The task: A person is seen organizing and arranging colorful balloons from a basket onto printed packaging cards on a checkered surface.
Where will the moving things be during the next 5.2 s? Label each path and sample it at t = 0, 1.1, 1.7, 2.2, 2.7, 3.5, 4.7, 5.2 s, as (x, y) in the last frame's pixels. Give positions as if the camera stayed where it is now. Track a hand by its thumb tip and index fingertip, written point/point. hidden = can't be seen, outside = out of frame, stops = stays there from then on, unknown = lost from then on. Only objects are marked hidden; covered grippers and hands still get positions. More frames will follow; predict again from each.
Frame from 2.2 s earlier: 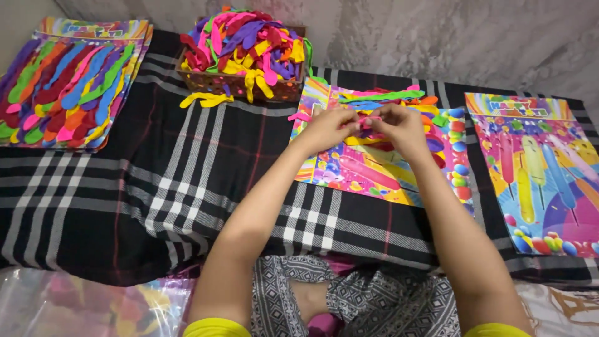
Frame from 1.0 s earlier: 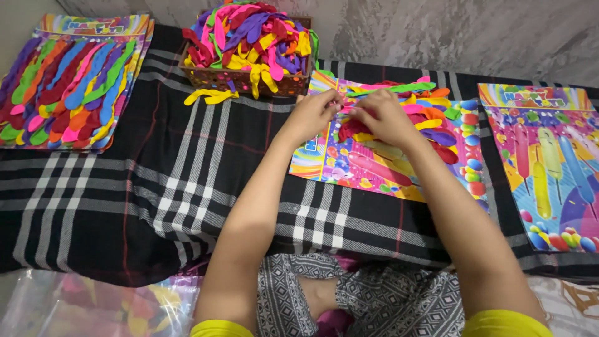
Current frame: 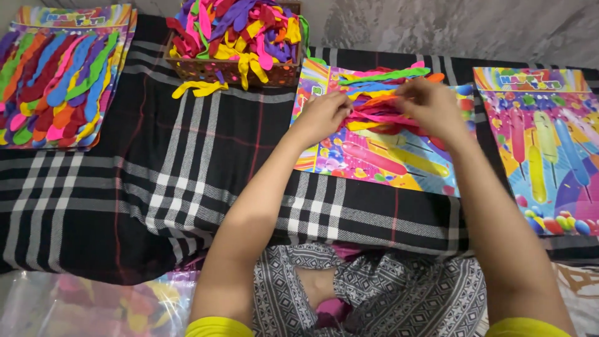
left hand: (349, 112)/(350, 111) (348, 113)/(354, 106) (347, 116)/(351, 96) (350, 115)/(352, 101) (351, 111)/(353, 97) (302, 92)/(298, 95) (310, 78)/(312, 84) (309, 78)/(313, 83)
right hand: (400, 108)/(395, 93) (363, 103)/(358, 108) (350, 117)/(353, 108) (356, 119)/(359, 110) (358, 117)/(359, 110) (349, 137)/(350, 129) stops

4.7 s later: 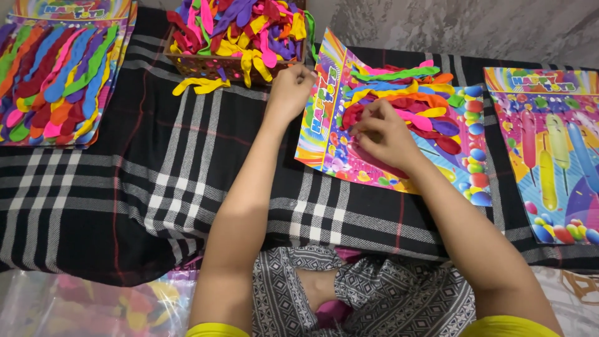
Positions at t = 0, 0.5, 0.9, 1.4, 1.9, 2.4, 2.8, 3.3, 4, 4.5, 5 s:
pink balloon: (401, 114) (400, 113) (399, 114) (398, 114) (398, 114) (403, 115) (396, 112) (379, 106) (375, 103) (384, 102) (384, 102)
left hand: (314, 78)/(316, 83) (314, 78)/(317, 82) (314, 78)/(317, 81) (317, 78)/(320, 82) (315, 76)/(319, 82) (312, 79)/(309, 84) (319, 92)/(318, 86) (342, 125)/(352, 121) (315, 79)/(323, 73) (226, 47)/(231, 41) (228, 73)/(234, 60)
right hand: (356, 137)/(353, 130) (354, 137)/(352, 130) (355, 136)/(353, 126) (353, 140)/(351, 132) (356, 138)/(354, 131) (363, 133)/(362, 124) (369, 135)/(368, 122) (382, 114)/(375, 106) (379, 103)/(371, 103) (316, 76)/(309, 76) (263, 77)/(271, 61)

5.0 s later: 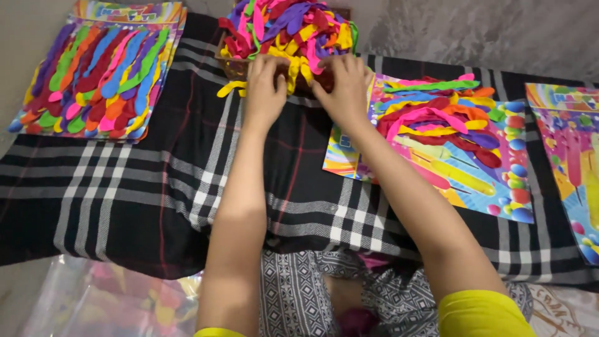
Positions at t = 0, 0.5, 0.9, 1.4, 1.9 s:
left hand: (280, 77)/(287, 65) (272, 75)/(277, 63) (269, 75)/(271, 63) (267, 76)/(270, 63) (268, 80)/(285, 64)

